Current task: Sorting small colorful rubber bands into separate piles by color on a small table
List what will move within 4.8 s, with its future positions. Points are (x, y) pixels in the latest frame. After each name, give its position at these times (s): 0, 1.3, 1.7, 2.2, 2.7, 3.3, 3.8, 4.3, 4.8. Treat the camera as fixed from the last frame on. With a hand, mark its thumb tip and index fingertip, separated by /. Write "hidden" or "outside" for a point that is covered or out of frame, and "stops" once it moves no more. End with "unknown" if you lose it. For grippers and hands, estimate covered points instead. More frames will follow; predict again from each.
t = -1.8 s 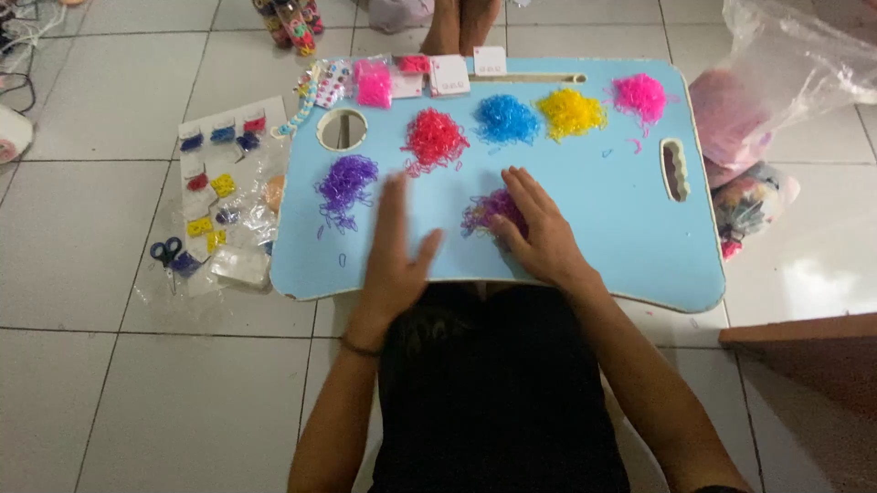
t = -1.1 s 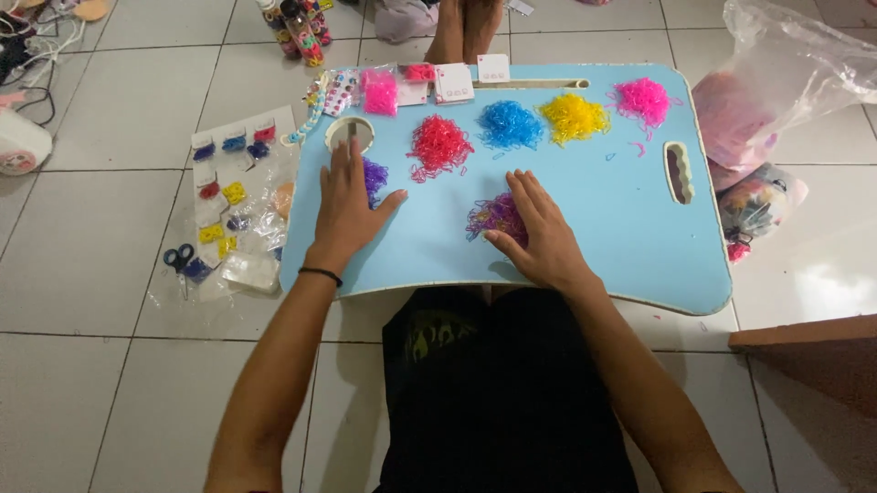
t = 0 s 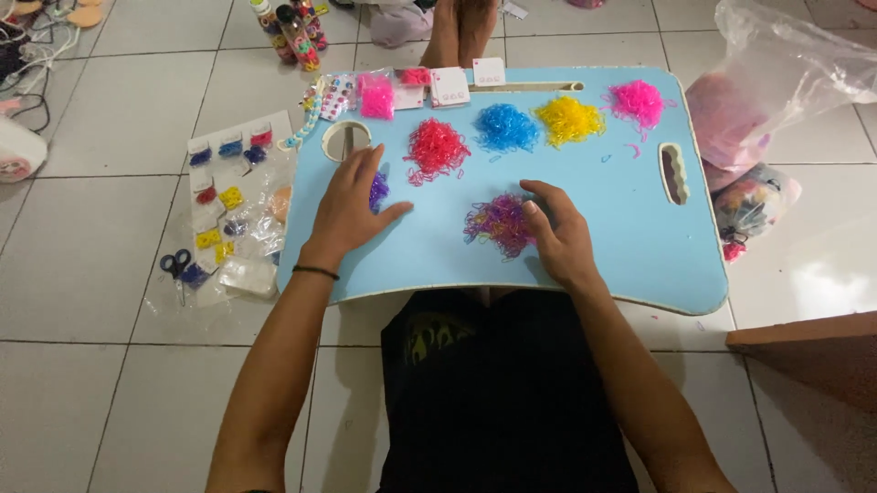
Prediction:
pile of mixed-color rubber bands: (499, 225) (499, 225) (533, 212) (531, 211) (519, 217) stops
handful of mixed-color rubber bands: hidden hidden hidden hidden hidden hidden (736, 101) (778, 74) (696, 93)
left hand: (410, 204)/(383, 146) (504, 228)/(493, 184) (528, 222)/(535, 197) (540, 244)/(547, 218) (538, 232)/(538, 204) (540, 232)/(539, 194) (542, 232)/(538, 193) (535, 226)/(534, 192) (521, 213)/(525, 188)
right hand: (530, 201)/(522, 181) (577, 189)/(551, 175) (580, 191)/(551, 179) (702, 101)/(696, 92) (768, 99)/(773, 61) (719, 135)/(723, 114) (731, 103)/(737, 97) (754, 80)/(768, 71) (667, 120)/(670, 99)

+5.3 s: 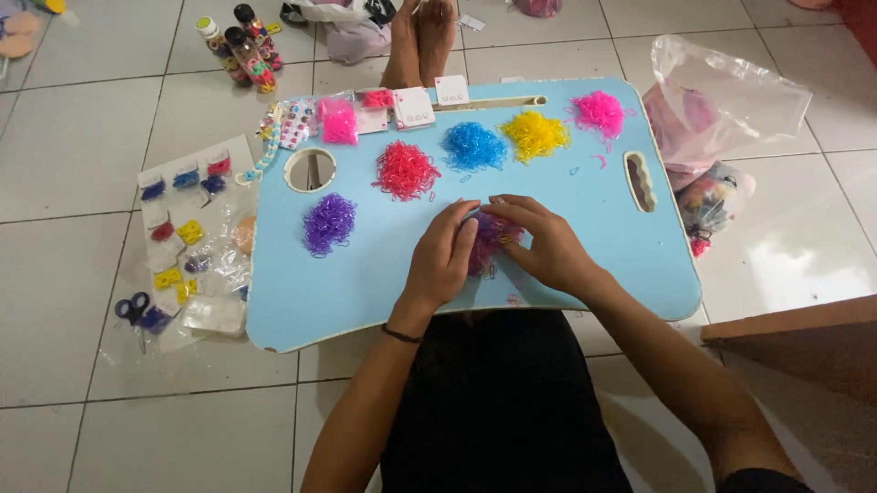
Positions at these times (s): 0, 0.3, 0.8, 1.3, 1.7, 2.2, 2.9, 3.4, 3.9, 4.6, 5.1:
pile of mixed-color rubber bands: (486, 244) (495, 241) (483, 233) (478, 241) (482, 236) (480, 244) (473, 243) (476, 242) (481, 246) (485, 250) (508, 246)
left hand: (472, 221)/(479, 199) (475, 224)/(479, 200) (473, 222)/(476, 198) (463, 219)/(469, 195) (469, 220)/(475, 196) (472, 221)/(469, 196) (478, 247)/(477, 215) (468, 251)/(468, 240) (477, 259)/(473, 223) (479, 253)/(470, 213) (539, 250)/(510, 211)
right hand: (503, 242)/(482, 204) (512, 254)/(494, 209) (469, 262)/(485, 193) (459, 284)/(455, 224) (467, 268)/(466, 221) (478, 242)/(475, 200) (485, 267)/(484, 246) (497, 261)/(491, 251) (478, 279)/(492, 212) (522, 239)/(519, 223) (546, 224)/(537, 207)

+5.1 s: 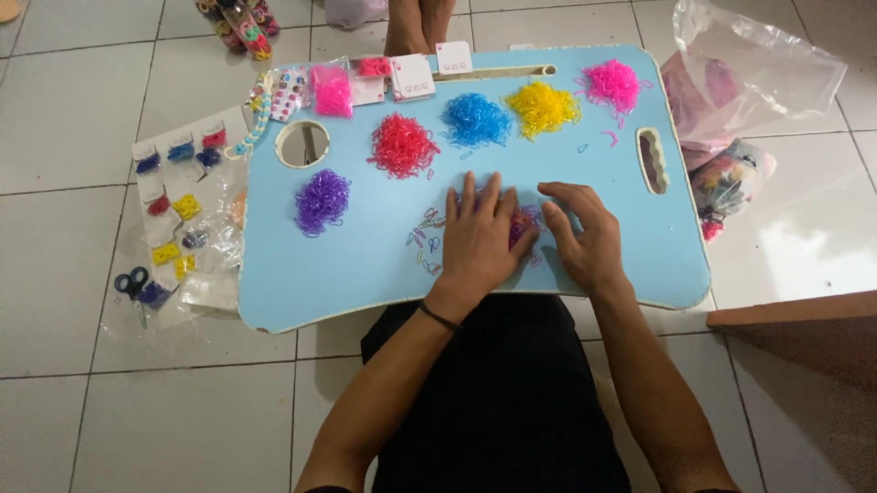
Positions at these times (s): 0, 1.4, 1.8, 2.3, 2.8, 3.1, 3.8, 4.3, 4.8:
pile of mixed-color rubber bands: (510, 227) (484, 232) stops
left hand: (541, 233)/(512, 191) (502, 265)/(488, 184) (499, 254)/(496, 201) (505, 249)/(507, 218) (497, 243)/(498, 213) (502, 253)/(501, 211) (499, 249)/(499, 207) (495, 247)/(492, 209) (495, 246)/(491, 211)
right hand: (549, 206)/(540, 187) (493, 232)/(488, 185) (523, 212)/(505, 175) (547, 192)/(520, 176) (503, 273)/(503, 198) (497, 265)/(504, 195) (500, 263)/(503, 205) (498, 259)/(501, 206) (498, 252)/(508, 197)

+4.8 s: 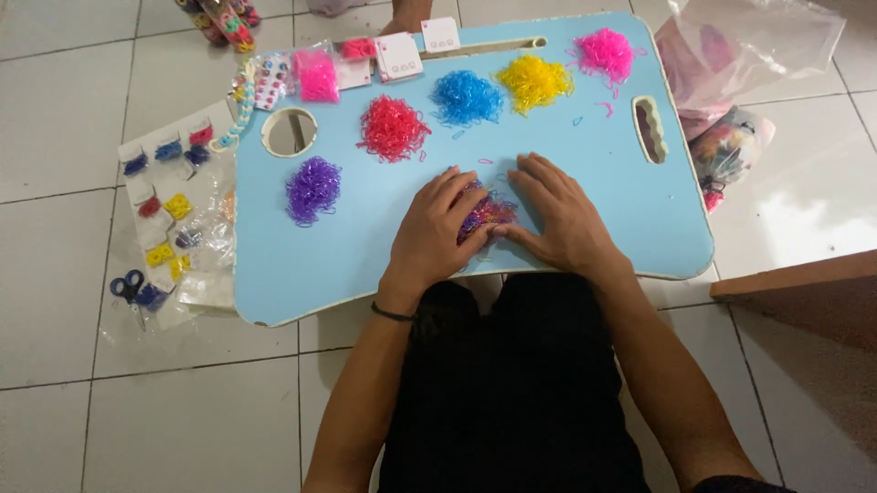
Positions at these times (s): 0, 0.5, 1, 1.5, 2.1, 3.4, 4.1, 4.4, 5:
right hand: (496, 233)/(503, 177) (494, 231)/(505, 178) (494, 237)/(502, 182) (488, 249)/(494, 189) (492, 249)/(502, 200) (490, 241)/(502, 187) (492, 241)/(496, 198) (497, 230)/(507, 187) (491, 241)/(501, 192)

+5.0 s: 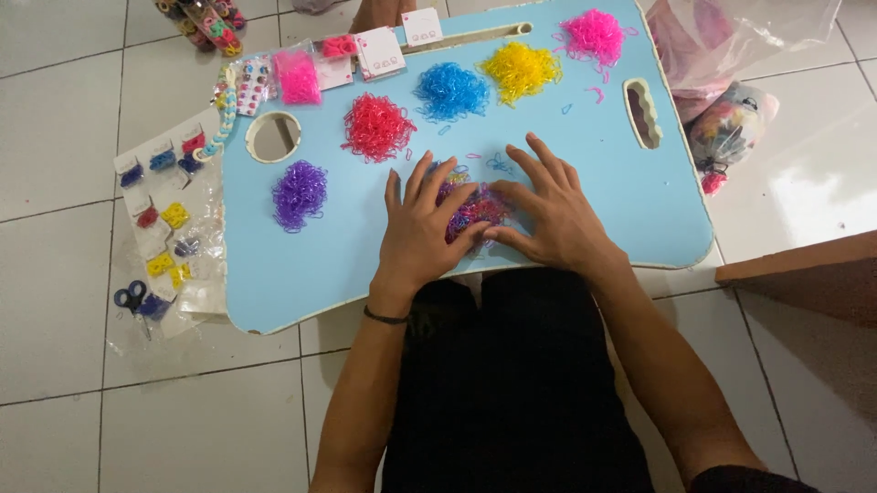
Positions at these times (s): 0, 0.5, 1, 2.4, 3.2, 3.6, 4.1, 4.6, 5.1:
left hand: (488, 222)/(474, 184) (484, 218)/(470, 188) (487, 222)/(478, 183) (488, 223)/(472, 184) (486, 226)/(470, 176) (487, 225)/(468, 174) (485, 226)/(472, 174) (486, 226)/(474, 173) (496, 237)/(499, 196)
right hand: (480, 237)/(489, 185) (481, 242)/(490, 187) (480, 241)/(493, 192) (480, 245)/(485, 192) (482, 228)/(494, 168) (479, 233)/(481, 172) (492, 214)/(496, 174) (479, 231)/(485, 184) (505, 209)/(506, 199)

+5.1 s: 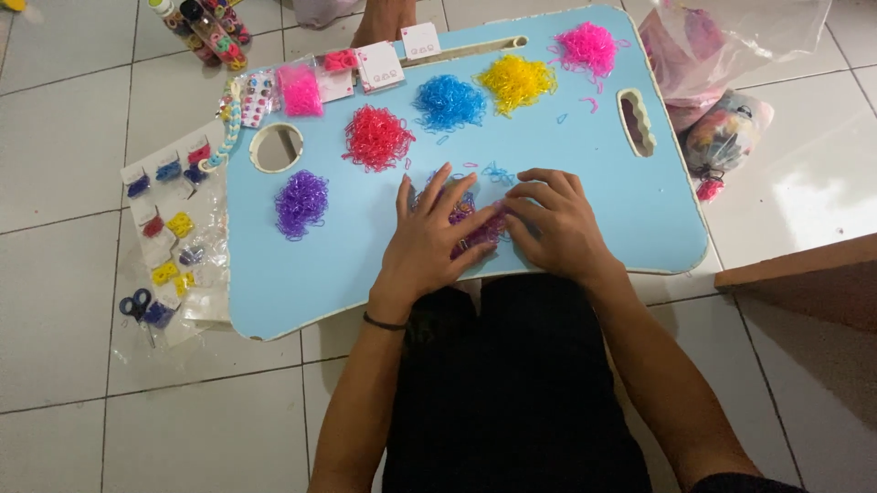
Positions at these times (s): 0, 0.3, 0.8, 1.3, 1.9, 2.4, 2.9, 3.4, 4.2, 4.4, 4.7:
right hand: (502, 217)/(503, 207) (509, 214)/(506, 209) (502, 222)/(493, 210) (507, 212)/(500, 194) (501, 218)/(494, 200) (485, 227)/(480, 196) (498, 210)/(505, 189) (499, 208)/(505, 194) (519, 206)/(503, 199) (520, 213)/(500, 209) (521, 209)/(503, 207)

